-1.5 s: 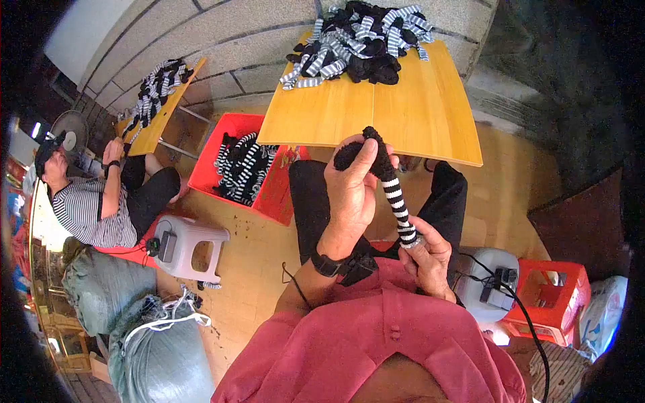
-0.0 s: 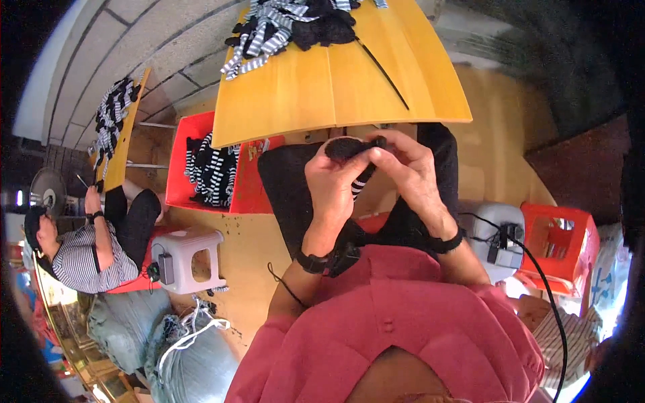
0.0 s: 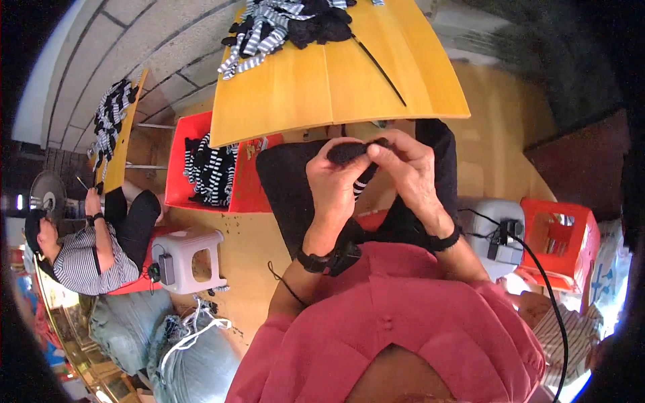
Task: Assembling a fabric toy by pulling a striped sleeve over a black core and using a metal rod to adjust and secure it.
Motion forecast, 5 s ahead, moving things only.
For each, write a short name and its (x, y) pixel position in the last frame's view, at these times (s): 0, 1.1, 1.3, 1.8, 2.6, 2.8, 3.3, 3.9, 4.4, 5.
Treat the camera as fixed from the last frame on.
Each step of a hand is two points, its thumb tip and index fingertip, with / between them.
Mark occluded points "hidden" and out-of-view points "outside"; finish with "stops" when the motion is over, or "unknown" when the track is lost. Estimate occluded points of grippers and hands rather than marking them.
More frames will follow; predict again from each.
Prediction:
black and white striped fabric toy limb: (364, 169) (388, 190) (390, 186) (390, 188) (382, 191) (385, 184) (390, 193) (400, 175) (384, 185) (329, 217)
left hand: (367, 152)/(359, 143) (365, 146)/(369, 163) (364, 145)/(372, 156) (359, 154)/(366, 158) (380, 183)/(380, 175) (381, 188)/(383, 175) (387, 195)/(388, 193) (379, 212)/(391, 212) (341, 228)/(347, 235) (338, 206)/(345, 198)
right hand: (375, 149)/(372, 145) (412, 167)/(407, 182) (412, 165)/(407, 176) (411, 161)/(402, 168) (388, 162)/(379, 154) (393, 149)/(380, 145) (388, 151)/(381, 142) (412, 143)/(407, 133) (418, 137)/(414, 134) (343, 194)/(341, 176)

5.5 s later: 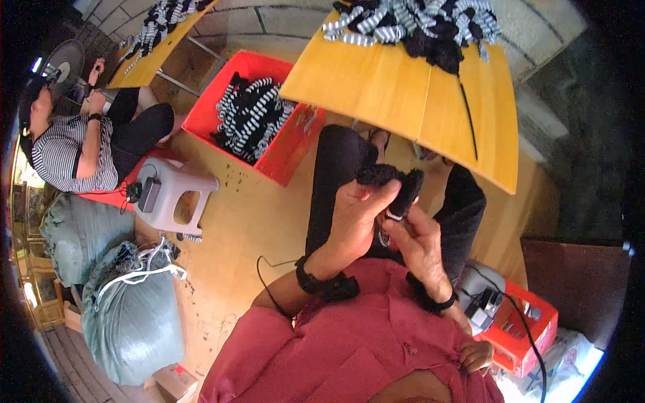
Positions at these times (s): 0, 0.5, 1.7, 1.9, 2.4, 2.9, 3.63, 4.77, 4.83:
black and white striped fabric toy limb: (398, 207) (384, 191) (386, 214) (386, 208) (353, 134) (325, 120) (405, 144) (459, 205) (462, 205)
thin dark metal rod: (470, 118) (470, 118) (470, 109) (465, 108) (453, 148) (429, 214) (420, 224) hidden hidden
left hand: (397, 184)/(403, 180) (371, 153)/(380, 155) (398, 189)/(404, 195) (391, 174)/(399, 181) (337, 88)/(350, 89) (293, 77)/(308, 75) (393, 120)/(413, 122) (457, 162)/(470, 169) (458, 161)/(472, 167)
right hand: (387, 225)/(389, 215) (394, 241)/(389, 235) (477, 140)/(481, 137) (473, 135)/(479, 137) (484, 189)/(478, 188) (478, 252)/(469, 250) (439, 243)/(433, 228) (455, 259)/(439, 269) (457, 258)/(441, 270)

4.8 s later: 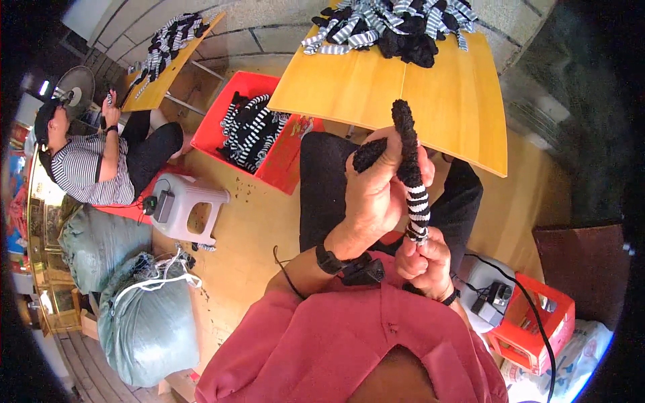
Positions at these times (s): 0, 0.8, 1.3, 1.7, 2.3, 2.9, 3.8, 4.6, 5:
black and white striped fabric toy limb: (413, 181) (398, 158) (294, 120) (398, 186) (405, 197) (372, 174) hidden hidden hidden
thin dark metal rod: hidden hidden hidden (421, 106) (445, 102) (407, 90) hidden (435, 117) (463, 111)
left hand: (387, 135)/(409, 140) (387, 134)/(412, 145) (269, 88)/(290, 95) (404, 166)/(392, 189) (398, 187)/(403, 197) (327, 187)/(329, 190) (293, 135)/(296, 130) (402, 104)/(396, 74) (409, 102)/(411, 79)
right hand: (426, 239)/(411, 252) (417, 223)/(400, 235) (434, 229)/(429, 234) (425, 173)/(426, 161) (437, 156)/(432, 157) (425, 124)/(422, 138) (404, 70)/(405, 70) (455, 142)/(452, 131) (474, 147)/(474, 135)

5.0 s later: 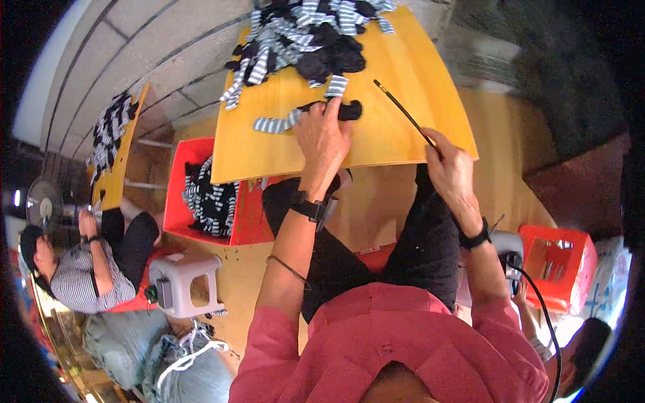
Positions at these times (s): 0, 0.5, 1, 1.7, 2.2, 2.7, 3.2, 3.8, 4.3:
thin dark metal rod: (406, 114) (385, 100) (412, 139) stops
black and white striped fabric toy limb: (335, 99) (326, 99) (369, 189) (358, 237) (387, 263) (373, 271) (380, 260) (386, 253) (382, 254)
left hand: (345, 125)/(338, 100) (311, 109)/(304, 107) (350, 175)/(345, 176) (330, 211)/(323, 200) (381, 265)/(378, 257) (372, 268)/(368, 261) (379, 275)/(376, 259) (374, 266)/(375, 261) (379, 267)/(377, 264)
right hand: (431, 150)/(426, 135) (407, 134)/(407, 127) (406, 193)/(405, 183) (395, 266)/(392, 271) (386, 272)/(385, 258) (380, 270)/(379, 259) (383, 267)/(388, 261) (385, 272)/(387, 265) (387, 264)/(386, 261)

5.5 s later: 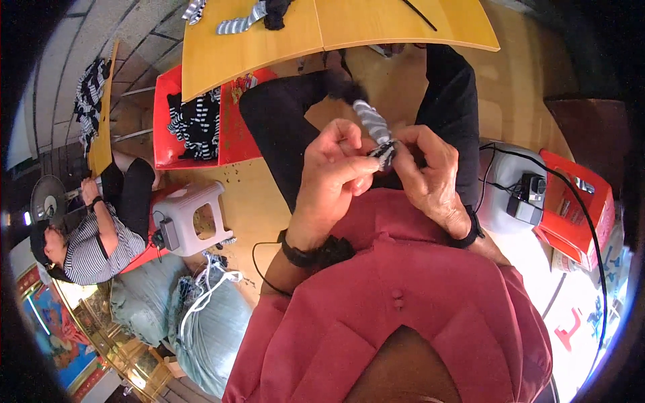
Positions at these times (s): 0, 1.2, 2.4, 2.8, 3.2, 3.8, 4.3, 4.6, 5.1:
black and white striped fabric toy limb: (372, 123) (380, 136) (384, 126) (370, 125) (367, 136) (361, 128) (364, 132) (367, 128) (364, 136)
left hand: (375, 162)/(351, 141) (370, 159)/(365, 132) (363, 140)/(351, 135) (365, 148)/(337, 128) (365, 145)/(355, 126) (344, 142)/(340, 128) (361, 160)/(348, 135) (361, 157)/(355, 135) (348, 148)/(347, 135)
right hand: (399, 146)/(400, 140) (405, 142)/(401, 135) (377, 159)/(389, 145) (386, 135)/(383, 120) (381, 141)/(374, 138) (371, 152)/(375, 147) (378, 153)/(383, 147) (380, 145)/(385, 137) (377, 147)/(382, 142)

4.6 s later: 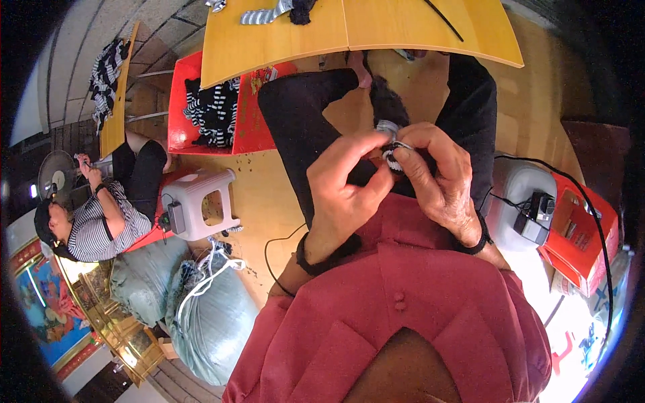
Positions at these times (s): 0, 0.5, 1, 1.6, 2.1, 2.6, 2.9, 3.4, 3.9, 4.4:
black and white striped fabric toy limb: (388, 135) (384, 143) (387, 149) (384, 130) (392, 138) (396, 143) (395, 139) (398, 144) (397, 148) (393, 148)
left hand: (379, 164)/(376, 142) (367, 153)/(367, 140) (375, 158)/(379, 134) (372, 151)/(366, 142) (377, 154)/(374, 144) (392, 164)/(386, 152) (384, 153)/(380, 140) (389, 153)/(378, 142) (385, 145)/(389, 134) (371, 150)/(376, 138)
right hand: (400, 154)/(405, 147) (396, 156)/(402, 151) (400, 149)/(404, 143) (404, 154)/(403, 135) (413, 154)/(419, 147) (410, 163)/(409, 146) (408, 161)/(411, 145) (411, 166)/(412, 150) (415, 162)/(417, 153) (414, 151)/(415, 136)

